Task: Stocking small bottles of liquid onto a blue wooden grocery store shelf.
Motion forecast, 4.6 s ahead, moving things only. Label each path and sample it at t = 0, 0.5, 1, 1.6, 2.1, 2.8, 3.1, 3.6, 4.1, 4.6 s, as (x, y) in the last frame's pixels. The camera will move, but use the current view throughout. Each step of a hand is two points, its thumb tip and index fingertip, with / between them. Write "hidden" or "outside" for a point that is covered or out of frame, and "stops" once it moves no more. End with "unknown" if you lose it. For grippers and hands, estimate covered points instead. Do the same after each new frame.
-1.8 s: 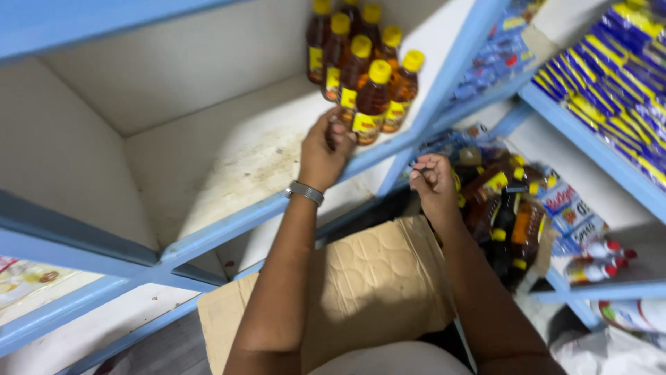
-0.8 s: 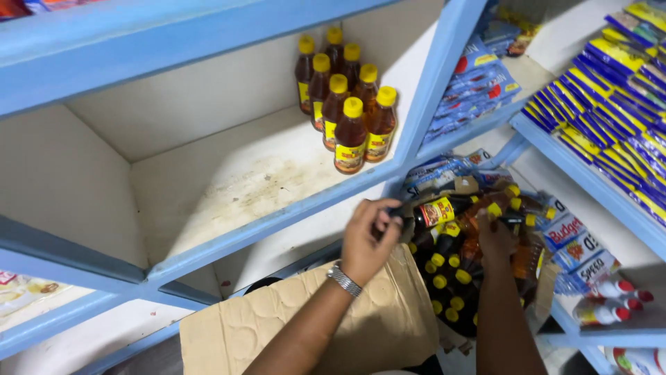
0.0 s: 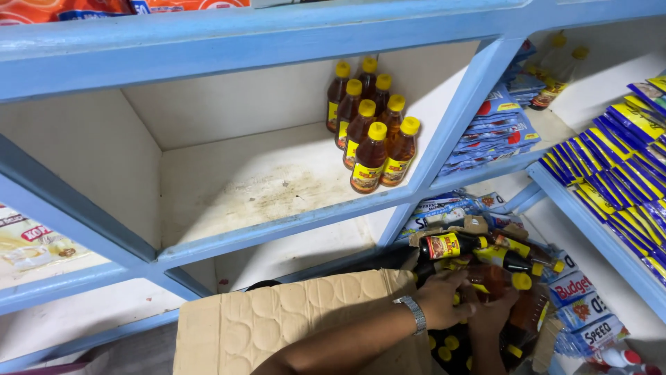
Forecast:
amber sauce bottle with yellow cap: (494, 280) (486, 263) (438, 240) (338, 196) (322, 164) (323, 158) (325, 155) (323, 147) (318, 139) (317, 134)
left hand: (473, 310)/(465, 270) (468, 299)/(464, 264) (417, 272)/(407, 241) (318, 228)/(306, 204) (307, 192)/(296, 172) (302, 188)/(301, 167) (308, 190)/(306, 170) (312, 192)/(305, 160) (301, 169)/(296, 156) (303, 167)/(297, 149)
right hand: (468, 284)/(498, 277) (481, 280)/(494, 265) (435, 269)/(455, 244) (341, 224)/(352, 194) (324, 188)/(332, 165) (322, 187)/(330, 187) (320, 194)/(327, 193) (318, 190)/(322, 184) (311, 196)/(317, 174) (311, 184)/(315, 162)

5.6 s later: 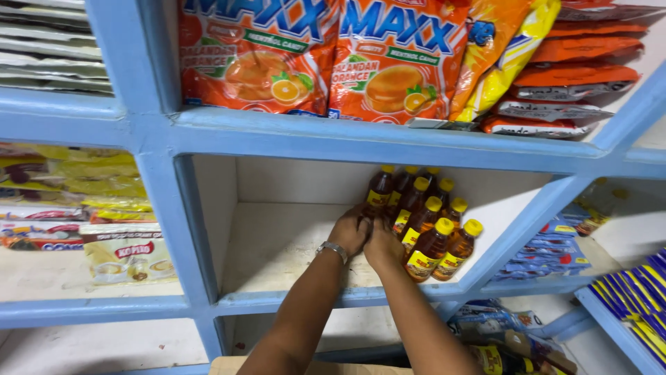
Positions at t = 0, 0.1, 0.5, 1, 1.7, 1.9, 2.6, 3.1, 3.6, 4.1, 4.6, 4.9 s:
left hand: (367, 219)/(365, 201) (366, 219)/(365, 201) (368, 222)/(364, 202) (369, 221)/(368, 206) (365, 247)/(364, 227) (367, 265)/(364, 239) (390, 331)/(385, 289) outside/(528, 370) outside outside outside outside
right hand: (372, 236)/(375, 219) (371, 236)/(375, 221) (373, 235)/(376, 219) (371, 235)/(376, 218) (368, 234)/(364, 221) (374, 260)/(372, 247) (439, 345)/(439, 319) outside outside outside outside outside

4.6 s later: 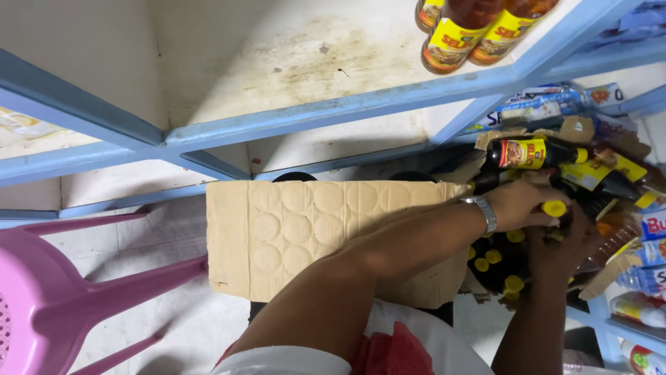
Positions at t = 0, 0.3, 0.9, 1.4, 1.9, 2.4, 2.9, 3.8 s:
amber sauce bottle with yellow cap: (554, 217) (556, 219) (583, 211) (609, 216) (520, 164) (387, 79) (361, 35) (369, 18)
left hand: (555, 224)/(568, 200) (553, 234)/(575, 194) (551, 233)/(573, 190) (572, 241)/(595, 190) (482, 199)/(504, 138) (369, 128)/(359, 59) (355, 78)/(335, 25) (341, 73)/(337, 15)
right hand: (532, 222)/(574, 203) (530, 226)/(559, 208) (548, 229)/(567, 239) (564, 236)/(597, 227) (491, 191)/(524, 154) (380, 115)/(407, 63) (360, 75)/(390, 13) (369, 77)/(399, 24)

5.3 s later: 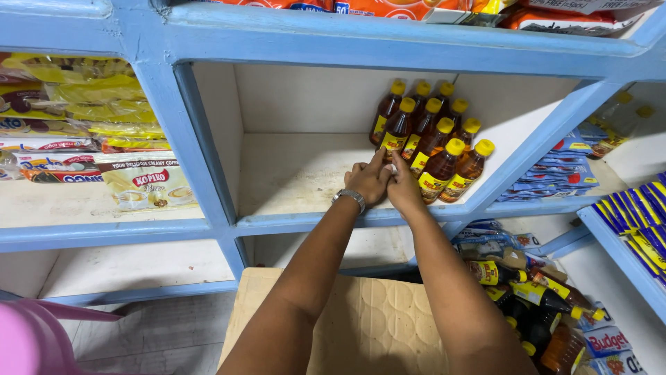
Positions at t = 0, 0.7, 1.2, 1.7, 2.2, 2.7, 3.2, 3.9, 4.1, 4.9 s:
amber sauce bottle with yellow cap: (562, 349) (562, 349) (562, 349) (562, 349) (574, 341) (571, 347) (550, 359) (535, 349) (533, 344) (531, 322)
left hand: (391, 168)/(383, 148) (393, 174)/(387, 146) (399, 184)/(398, 159) (488, 248)/(503, 232) outside (520, 355)/(530, 345) (520, 373)/(525, 343) (519, 336)/(506, 324) (525, 328)/(508, 315) (536, 334)/(526, 289)
right hand: (388, 176)/(394, 151) (394, 177)/(397, 154) (454, 251)/(453, 232) (576, 343)/(581, 332) (558, 353)/(595, 348) (544, 350)/(600, 352) (556, 341)/(585, 350) (544, 363)/(570, 341) (539, 360)/(562, 335) (530, 347)/(544, 334)

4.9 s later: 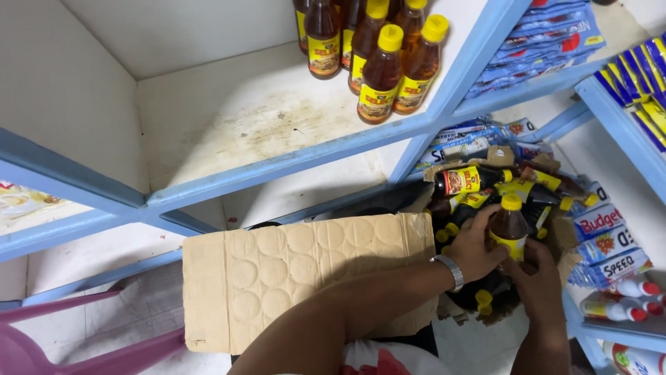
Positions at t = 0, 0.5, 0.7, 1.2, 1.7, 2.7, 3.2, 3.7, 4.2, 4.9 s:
amber sauce bottle with yellow cap: (508, 231) (528, 217) (500, 202) (385, 147) (330, 115) (334, 87) (329, 81) (334, 72) (337, 70) (339, 63)
left hand: (506, 250)/(496, 205) (518, 248)/(519, 188) (492, 237)/(476, 188) (372, 185)/(358, 137) (322, 149)/(301, 105) (329, 119)/(305, 78) (326, 119)/(301, 76) (321, 121)/(310, 83) (312, 128)/(310, 86) (325, 133)/(317, 86)
right hand: (504, 259)/(520, 242) (517, 251)/(545, 233) (493, 235)/(513, 214) (386, 181)/(389, 157) (331, 150)/(336, 128) (329, 128)/(350, 99) (333, 127)/(337, 119) (345, 125)/(345, 91) (347, 128)/(332, 106) (339, 131)/(344, 94)

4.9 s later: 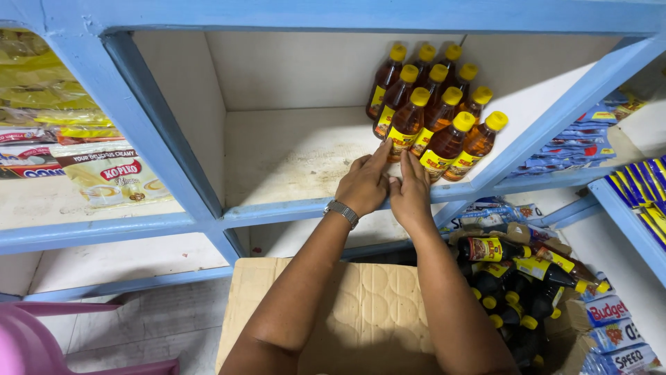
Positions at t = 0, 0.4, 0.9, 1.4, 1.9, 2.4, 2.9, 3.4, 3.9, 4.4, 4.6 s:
amber sauce bottle with yellow cap: (570, 268) (570, 268) (570, 268) (570, 268) (565, 262) (567, 265) (625, 287) (571, 304) (544, 296) (520, 282) (511, 275)
left hand: (386, 178)/(388, 139) (387, 175)/(384, 139) (367, 172)/(378, 146) (400, 187)/(412, 171) (471, 248)/(489, 241) (484, 266)/(504, 264) (511, 290)/(535, 283) (534, 316)/(548, 279) (535, 315)/(525, 279) (515, 305)/(506, 268) (503, 298)/(504, 263)
right hand: (393, 179)/(405, 150) (397, 178)/(407, 149) (441, 229)/(440, 215) (560, 313)/(569, 304) (584, 281)/(592, 271) (582, 284)/(599, 284) (633, 303)/(656, 299) (597, 312)/(618, 306) (552, 317)/(564, 301) (520, 305)/(537, 285) (508, 301)/(523, 280)

